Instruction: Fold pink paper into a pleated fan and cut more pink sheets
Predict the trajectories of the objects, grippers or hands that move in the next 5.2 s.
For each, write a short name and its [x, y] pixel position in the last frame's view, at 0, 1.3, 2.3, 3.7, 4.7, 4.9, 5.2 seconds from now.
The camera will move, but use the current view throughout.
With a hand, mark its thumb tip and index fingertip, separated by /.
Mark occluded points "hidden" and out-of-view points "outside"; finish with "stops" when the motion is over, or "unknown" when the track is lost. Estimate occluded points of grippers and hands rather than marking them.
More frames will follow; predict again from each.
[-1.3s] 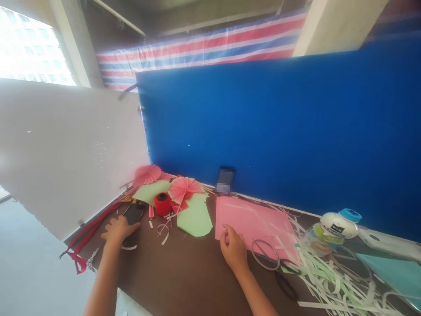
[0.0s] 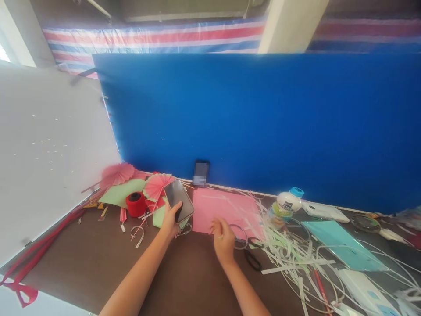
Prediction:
large black smartphone: [179, 200] [198, 216] [199, 219] stops
left hand: [183, 202]/[177, 194] [199, 242]/[204, 226] [192, 237]/[202, 225] [191, 237]/[202, 222] [188, 233]/[202, 218] [192, 233]/[203, 222] [194, 236]/[203, 223]
right hand: [216, 221]/[211, 217] [204, 235]/[199, 222] [201, 240]/[198, 228] stops

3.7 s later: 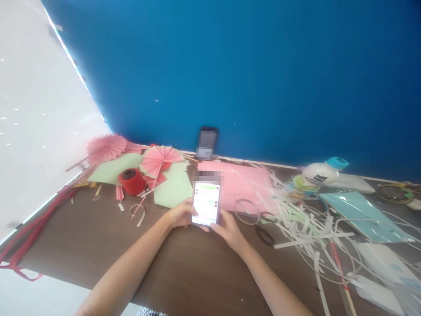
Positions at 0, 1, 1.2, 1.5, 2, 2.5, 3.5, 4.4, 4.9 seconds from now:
left hand: [198, 217]/[210, 200] [194, 213]/[210, 196] [199, 213]/[211, 199] [201, 215]/[211, 201] [198, 216]/[211, 199] [197, 217]/[212, 199] [198, 208]/[211, 198] stops

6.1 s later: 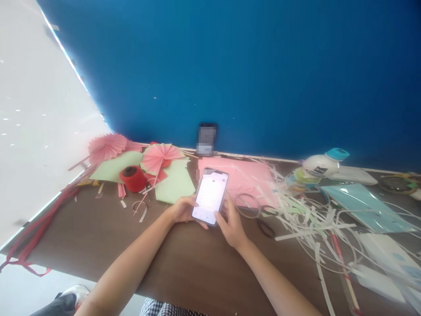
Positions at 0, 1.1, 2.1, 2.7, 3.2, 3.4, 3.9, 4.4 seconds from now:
left hand: [197, 207]/[213, 195] [202, 195]/[213, 195] [200, 205]/[212, 192] [202, 203]/[212, 192] [197, 219]/[212, 193] [196, 219]/[212, 193] [196, 219]/[211, 191] [198, 216]/[209, 186]

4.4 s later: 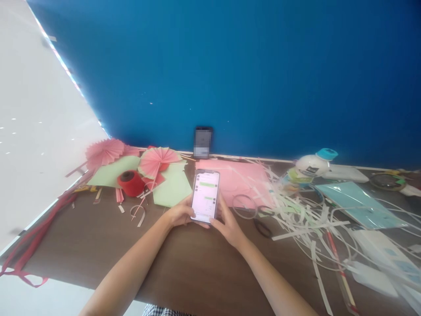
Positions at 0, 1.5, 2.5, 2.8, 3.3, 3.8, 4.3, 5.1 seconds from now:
left hand: [195, 219]/[205, 188] [198, 217]/[205, 188] [200, 214]/[207, 189] [197, 214]/[205, 189] [198, 211]/[205, 189] [197, 215]/[205, 189] [202, 212]/[206, 191] [193, 215]/[205, 189]
right hand: [210, 216]/[221, 187] [213, 214]/[213, 191] [211, 211]/[209, 202] stops

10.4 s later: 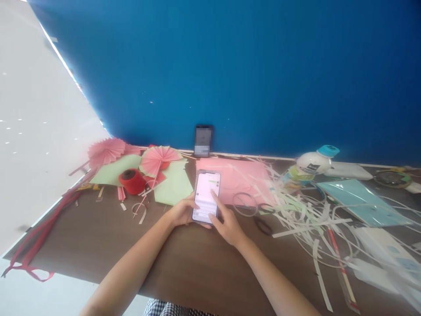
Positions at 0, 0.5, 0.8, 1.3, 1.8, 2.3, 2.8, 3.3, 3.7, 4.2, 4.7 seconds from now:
left hand: [198, 209]/[207, 188] [196, 211]/[208, 187] [194, 213]/[207, 186] [200, 199]/[210, 191] [201, 196]/[209, 188] [200, 203]/[209, 189] [200, 212]/[209, 188] [198, 215]/[210, 187] [197, 217]/[210, 188] stops
right hand: [210, 214]/[214, 189] [211, 215]/[223, 187] [214, 217]/[217, 187] [214, 217]/[215, 188] [218, 218]/[213, 189] [221, 220]/[215, 192] [219, 217]/[225, 188] stops

